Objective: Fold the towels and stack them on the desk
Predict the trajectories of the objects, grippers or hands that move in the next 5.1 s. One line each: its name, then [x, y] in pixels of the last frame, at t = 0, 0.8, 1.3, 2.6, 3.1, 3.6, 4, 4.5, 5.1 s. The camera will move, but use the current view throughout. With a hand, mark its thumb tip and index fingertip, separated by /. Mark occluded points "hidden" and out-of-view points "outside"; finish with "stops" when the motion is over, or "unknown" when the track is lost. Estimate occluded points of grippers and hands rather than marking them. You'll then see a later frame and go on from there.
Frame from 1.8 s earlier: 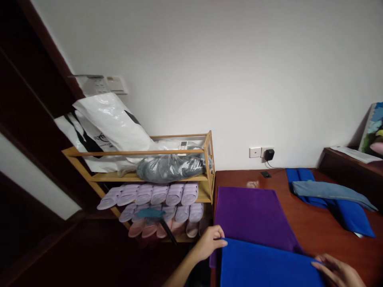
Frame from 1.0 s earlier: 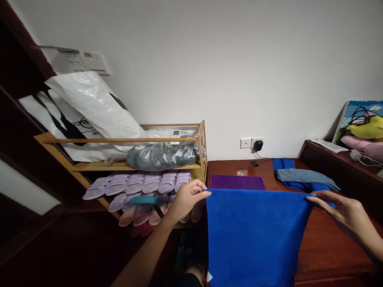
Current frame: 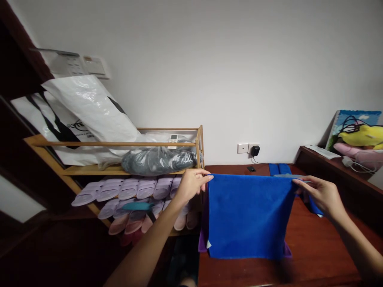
bright blue towel: [249, 215] [236, 215] [234, 210] [235, 209] [235, 217] [237, 222] stops
purple towel: [203, 235] [203, 235] [203, 235] [203, 235] [205, 214] [205, 217] [205, 210] stops
left hand: [214, 176]/[211, 177] [217, 177]/[216, 176] [221, 185]/[218, 178] [226, 236]/[228, 217] [226, 240]/[228, 222] [226, 239]/[229, 225] [221, 200]/[219, 190] [225, 205]/[224, 191] [229, 246]/[229, 230]
right hand: [295, 181]/[295, 183] [257, 183]/[257, 183] [244, 187]/[248, 180] [249, 227]/[251, 212] [250, 231]/[252, 216] [249, 221]/[246, 212] [253, 190]/[244, 190] [243, 201]/[245, 192] [243, 246]/[247, 229]

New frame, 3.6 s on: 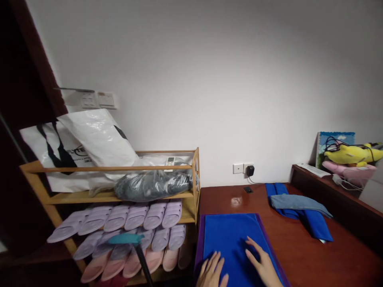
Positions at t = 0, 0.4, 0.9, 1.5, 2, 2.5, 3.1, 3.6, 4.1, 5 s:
bright blue towel: [235, 252] [236, 250] [236, 250] [236, 250] [236, 250] [236, 250] [237, 256] [229, 213] [229, 207] [229, 207]
purple towel: [200, 249] [201, 240] [201, 240] [201, 240] [201, 240] [201, 240] [200, 257] [201, 216] [202, 208] [202, 208]
gray-blue towel: [299, 203] [299, 203] [299, 203] [299, 203] [299, 203] [299, 203] [299, 203] [299, 203] [299, 203] [303, 180]
left hand: [225, 277]/[228, 258] [219, 227]/[216, 215] [223, 232]/[222, 216] [228, 286]/[227, 265] outside/[226, 279] outside/[226, 281] outside/[225, 270] [222, 235]/[219, 221] [220, 226]/[217, 214] [219, 225]/[217, 214]
right hand: [248, 252]/[246, 240] [251, 213]/[242, 214] [242, 227]/[243, 216] [245, 285]/[248, 263] outside/[262, 271] outside/[263, 272] outside/[261, 271] [243, 236]/[244, 222] [264, 206]/[266, 209] [316, 186]/[311, 183]

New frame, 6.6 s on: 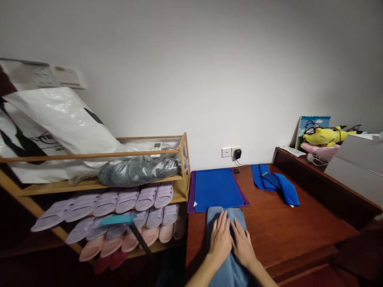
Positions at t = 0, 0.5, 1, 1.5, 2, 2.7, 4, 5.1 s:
gray-blue towel: [229, 254] [229, 252] [235, 255] [234, 252] [244, 252] [234, 254] [238, 253] [242, 236]
left hand: [227, 235]/[230, 220] [212, 254]/[218, 237] [220, 253]/[225, 232] [192, 269]/[201, 242] [223, 249]/[222, 228] [187, 259]/[192, 233] [181, 257]/[185, 238] [183, 228]/[181, 229]
right hand: [232, 238]/[232, 224] [235, 247]/[235, 227] [249, 247]/[248, 228] [259, 247]/[256, 228] [268, 245]/[265, 227] [271, 245]/[267, 227] [282, 241]/[279, 224] [288, 208]/[289, 210]

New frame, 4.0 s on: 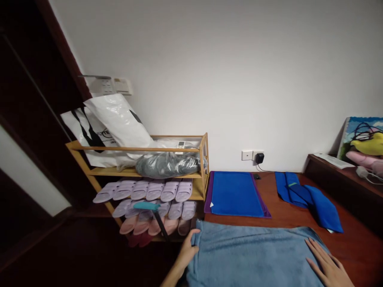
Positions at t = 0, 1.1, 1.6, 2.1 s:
gray-blue towel: [254, 263] [262, 245] [268, 246] [267, 244]
left hand: [197, 250]/[201, 233] [199, 223]/[198, 223] [209, 213]/[210, 215] [206, 216]/[203, 216]
right hand: [312, 265]/[308, 243] [322, 226]/[323, 228] unknown

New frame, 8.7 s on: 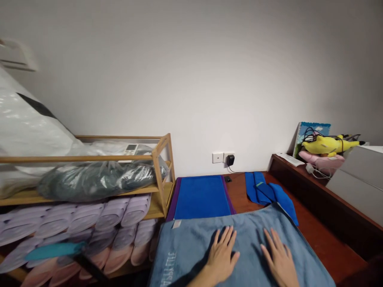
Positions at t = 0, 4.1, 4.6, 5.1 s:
right hand: [262, 255]/[265, 236] [273, 228]/[274, 222] [277, 222]/[277, 220] [285, 213]/[284, 208]

